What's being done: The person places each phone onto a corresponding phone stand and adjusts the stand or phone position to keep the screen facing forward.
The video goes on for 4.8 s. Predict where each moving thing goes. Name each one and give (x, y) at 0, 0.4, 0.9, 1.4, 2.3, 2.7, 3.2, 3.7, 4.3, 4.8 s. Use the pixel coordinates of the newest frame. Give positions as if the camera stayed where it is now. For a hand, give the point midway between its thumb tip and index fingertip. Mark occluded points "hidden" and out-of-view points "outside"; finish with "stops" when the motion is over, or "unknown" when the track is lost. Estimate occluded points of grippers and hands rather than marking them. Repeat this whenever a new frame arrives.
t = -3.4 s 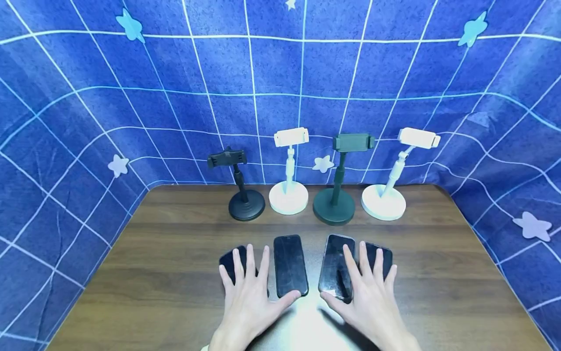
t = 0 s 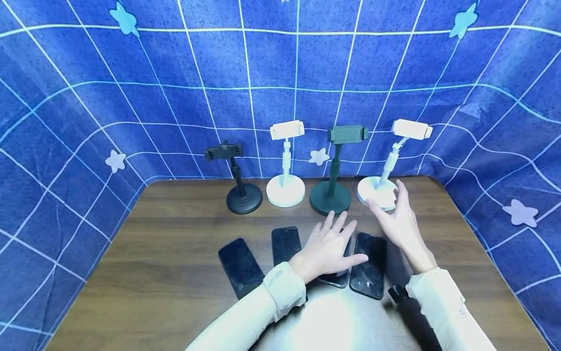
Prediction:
white phone stand: (390, 163) (390, 163) (390, 163) (390, 163) (391, 160) (391, 160) (391, 161) (392, 164) (393, 169) (393, 174)
left hand: (355, 237) (367, 235) (380, 235) (382, 220) (369, 203) (372, 206) (369, 206) (374, 206) (376, 211) (375, 217)
right hand: (380, 189) (382, 187) (387, 177) (387, 170) (382, 160) (382, 158) (382, 159) (383, 163) (384, 170) (385, 176)

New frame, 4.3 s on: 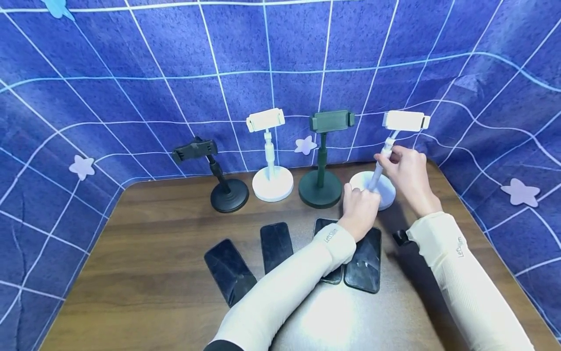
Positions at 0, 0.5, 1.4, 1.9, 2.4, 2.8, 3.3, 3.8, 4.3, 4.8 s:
white phone stand: (384, 157) (384, 163) (383, 169) (383, 172) (382, 175) stops
left hand: (368, 201) (367, 208) (359, 214) (357, 217) (356, 219) (356, 221) (355, 223) (354, 225) stops
right hand: (374, 158) (375, 165) (374, 172) (373, 174) (372, 175) (372, 176) (372, 177) (370, 179) stops

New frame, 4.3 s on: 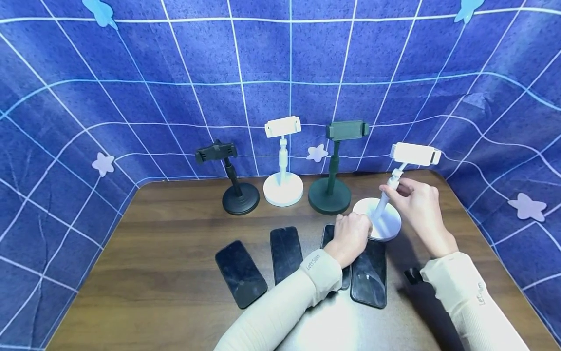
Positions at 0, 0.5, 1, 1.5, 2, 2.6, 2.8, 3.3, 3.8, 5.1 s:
left hand: (362, 233) (361, 233) (359, 234) (359, 235) (361, 237) (363, 239) (363, 239) (368, 254) (361, 259) (335, 268)
right hand: (380, 187) (380, 188) (379, 188) (380, 189) (381, 192) (382, 194) (382, 194) (383, 196) (382, 204) (372, 240)

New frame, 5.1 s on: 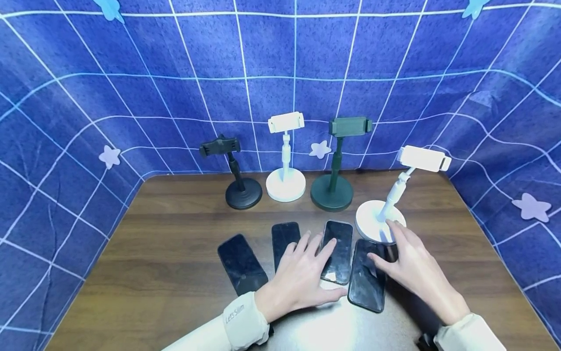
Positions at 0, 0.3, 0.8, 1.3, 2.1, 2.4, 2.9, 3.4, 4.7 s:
black smartphone: (368, 276) (368, 276) (368, 276) (367, 276) (368, 277) (370, 280) (365, 270) (359, 251) (338, 213)
left hand: (335, 264) (341, 273) (355, 293) (347, 295) (349, 293) (348, 299) (348, 292) (343, 276) (324, 211)
right hand: (373, 237) (372, 244) (371, 252) (374, 255) (374, 253) (373, 251) (367, 238) (363, 218) (353, 182)

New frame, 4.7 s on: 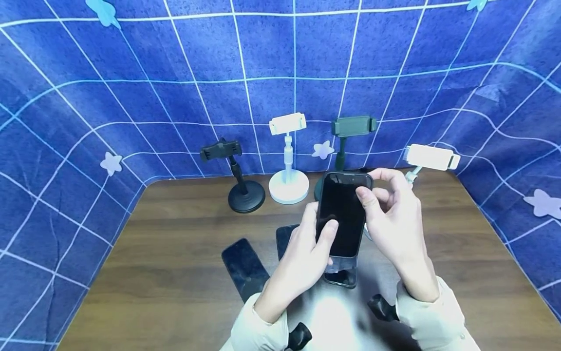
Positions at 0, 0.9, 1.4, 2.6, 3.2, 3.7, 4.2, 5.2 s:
black smartphone: (343, 215) (324, 209) (318, 211) (320, 213) (325, 209) (320, 205) (311, 201) (305, 197)
left hand: (329, 214) (309, 205) (304, 204) (305, 208) (302, 212) (295, 210) (286, 207) (283, 202)
right hand: (358, 183) (327, 192) (321, 202) (319, 207) (325, 202) (320, 203) (319, 204) (324, 201)

